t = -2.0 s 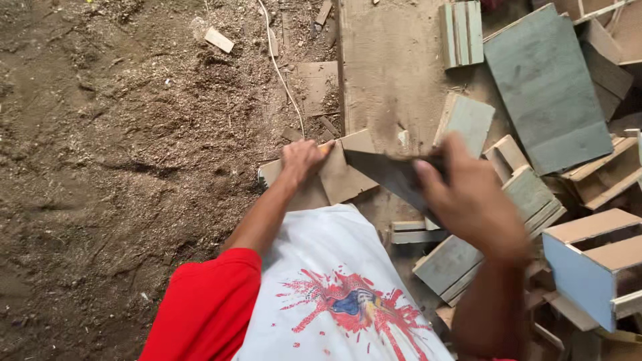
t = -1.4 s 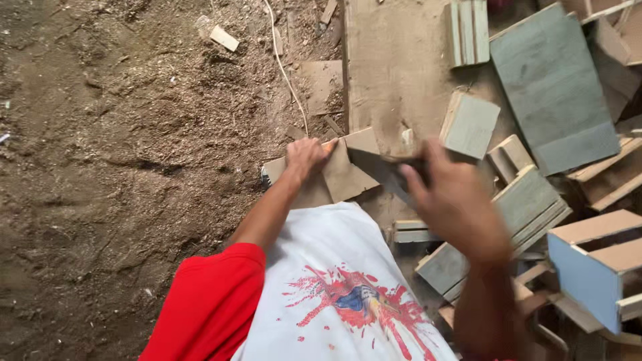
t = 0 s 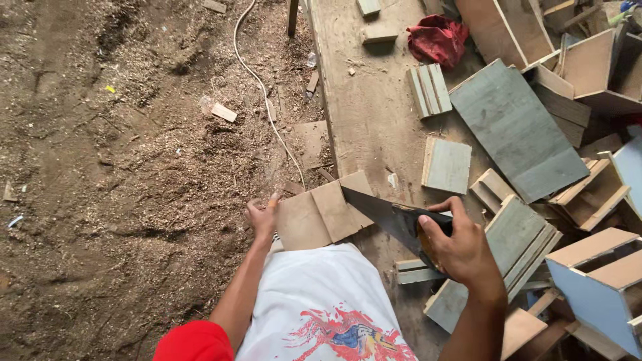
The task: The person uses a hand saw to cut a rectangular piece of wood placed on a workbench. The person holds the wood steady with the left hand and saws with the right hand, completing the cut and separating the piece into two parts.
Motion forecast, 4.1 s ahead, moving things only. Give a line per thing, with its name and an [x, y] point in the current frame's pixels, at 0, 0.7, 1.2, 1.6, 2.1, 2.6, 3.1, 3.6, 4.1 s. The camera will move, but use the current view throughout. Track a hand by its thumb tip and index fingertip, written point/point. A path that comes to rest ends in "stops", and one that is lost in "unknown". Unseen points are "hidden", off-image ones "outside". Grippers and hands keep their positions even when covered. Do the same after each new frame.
hand saw with black handle: [399, 223] [382, 232] [389, 232] [397, 227] [383, 221] [379, 226] [405, 239] [399, 236] [377, 223]
rectangular board, tan on one side and grey-green on the other: [323, 214] [326, 201] [321, 199] [328, 199] [321, 211] stops
left hand: [278, 195]/[266, 200] [294, 189]/[286, 189] [290, 186]/[273, 182] [340, 182]/[312, 172] [328, 198]/[304, 197] [335, 201]/[307, 198] stops
right hand: [422, 216]/[435, 213] [391, 248]/[402, 246] [403, 263]/[402, 267] [415, 258]/[413, 255] [399, 258]/[402, 266] [389, 260]/[395, 259] [427, 273]/[430, 274] [418, 271]/[416, 269] [385, 255]/[391, 264]

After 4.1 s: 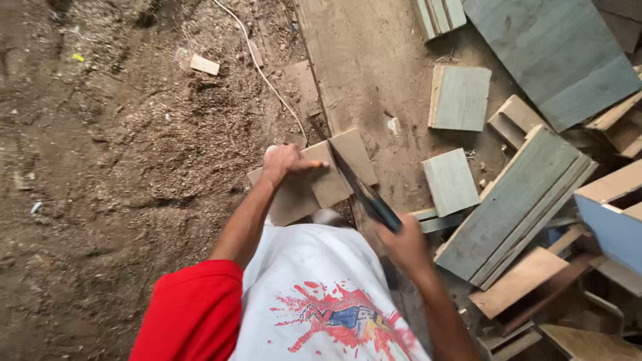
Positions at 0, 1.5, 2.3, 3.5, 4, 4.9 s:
hand saw with black handle: [365, 193] [377, 184] [368, 175] [382, 188] [407, 202] [354, 167]
left hand: [323, 169]/[293, 167] [328, 166]/[295, 170] [325, 167]/[296, 166] [324, 169]/[295, 166] [324, 171]/[291, 174] [324, 159]/[300, 152]
right hand: [375, 229]/[383, 237] [387, 188]/[396, 178] [387, 172]/[396, 157] [406, 198]/[412, 186] [422, 208]/[430, 190] [370, 189]/[386, 171]

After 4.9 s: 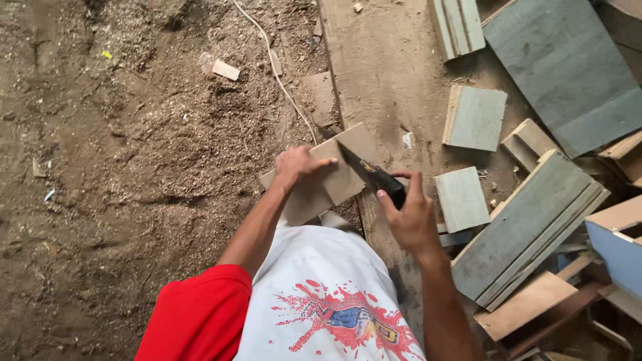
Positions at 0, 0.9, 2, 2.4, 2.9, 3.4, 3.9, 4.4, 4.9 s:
hand saw with black handle: [367, 170] [413, 151] [364, 182] [390, 209] [355, 165] [367, 185] [381, 210] [349, 199] [352, 187]
rectangular board, tan on one side and grey-green on the other: [320, 174] [367, 124] [314, 179] [316, 183] [318, 184] [310, 176] [318, 174] [306, 183] [312, 171]
left hand: [336, 165]/[312, 158] [379, 138]/[353, 125] [327, 163]/[309, 157] [335, 169]/[305, 165] [334, 175]/[303, 173] [325, 157]/[298, 162] [317, 148]/[301, 157] [322, 151]/[300, 164] [317, 142]/[301, 155]
right hand: [382, 192]/[398, 177] [419, 213]/[427, 224] [387, 206]/[396, 203] [413, 223]/[431, 208] [367, 174]/[379, 163] [384, 210]/[392, 204] [391, 247]/[402, 263] [356, 234]/[365, 243] [358, 228]/[371, 235]

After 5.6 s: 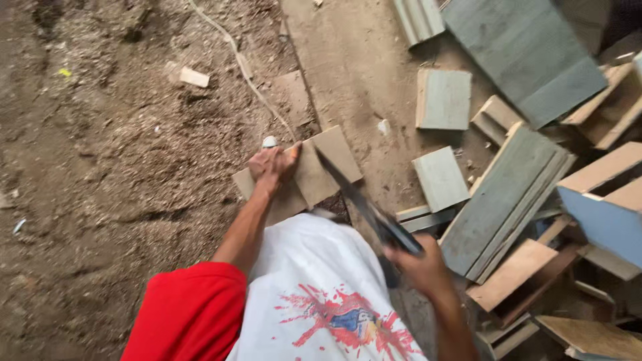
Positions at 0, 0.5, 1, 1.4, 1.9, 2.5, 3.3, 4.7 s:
hand saw with black handle: [371, 213] [342, 183] [356, 204] [385, 211] [377, 206] [323, 165] [325, 157] [330, 154]
rectangular board, tan on one side and grey-green on the other: [298, 175] [308, 186] [293, 175] [297, 178] [294, 180] [295, 184] [298, 179] [301, 178]
left hand: [297, 143]/[281, 160] [311, 154]/[288, 173] [296, 145]/[278, 159] [300, 146]/[280, 167] [301, 149]/[279, 170] [302, 154]/[282, 168] [306, 161]/[285, 160] [306, 158]/[289, 153]
right hand: [384, 248]/[393, 258] [347, 220]/[357, 231] [369, 242]/[378, 238] [415, 238]/[425, 218] [409, 233]/[414, 219] [334, 179]/[344, 169] [347, 193]/[349, 199] [351, 191]/[353, 196]

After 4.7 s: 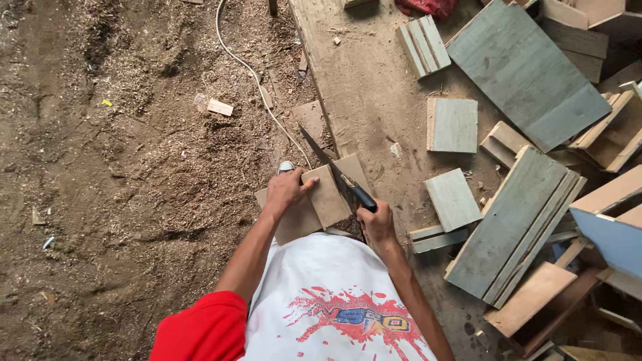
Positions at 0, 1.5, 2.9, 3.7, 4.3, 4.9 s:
hand saw with black handle: [341, 175] [366, 207] [375, 208] [351, 189] [343, 191] [349, 193]
left hand: [318, 180]/[302, 176] [315, 181]/[295, 184] [308, 177]/[292, 188] [313, 175]/[290, 190] [315, 176]/[293, 189] [319, 180]/[298, 192]
right hand: [360, 210]/[362, 216] [377, 230]/[386, 226] [392, 223]/[401, 204] [358, 197]/[367, 189] [347, 196]/[358, 181] [363, 211]/[370, 200]

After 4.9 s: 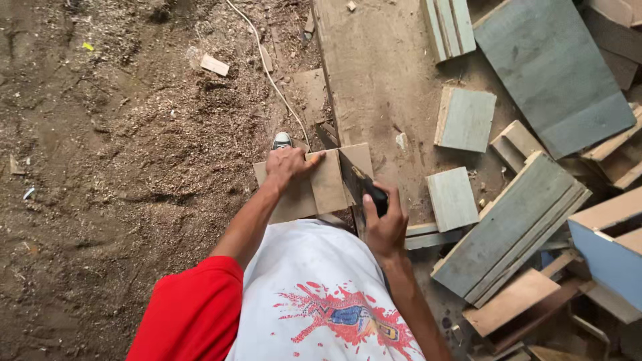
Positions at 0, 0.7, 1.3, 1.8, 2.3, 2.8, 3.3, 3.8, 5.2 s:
hand saw with black handle: [355, 175] [410, 137] [398, 147] [368, 155] [359, 162] [397, 199] [388, 197] [363, 152] [388, 178]
rectangular board, tan on one side and grey-green on the other: [314, 183] [330, 183] [322, 181] [316, 177] [321, 177] [317, 174] [318, 174] [320, 163] [318, 171]
left hand: [322, 155]/[299, 165] [330, 162]/[349, 178] [300, 169]/[299, 158] [324, 151]/[301, 152] [327, 149]/[303, 160] [325, 145]/[298, 159] [320, 143]/[301, 158] [326, 141]/[302, 154] [323, 145]/[298, 158]
right hand: [369, 196]/[378, 184] [409, 187]/[433, 176] [402, 202]/[422, 191] [383, 200]/[388, 203] [373, 195]/[378, 204] [423, 225]/[428, 233] [410, 223]/[414, 225] [373, 180]/[383, 184] [410, 194]/[415, 201]

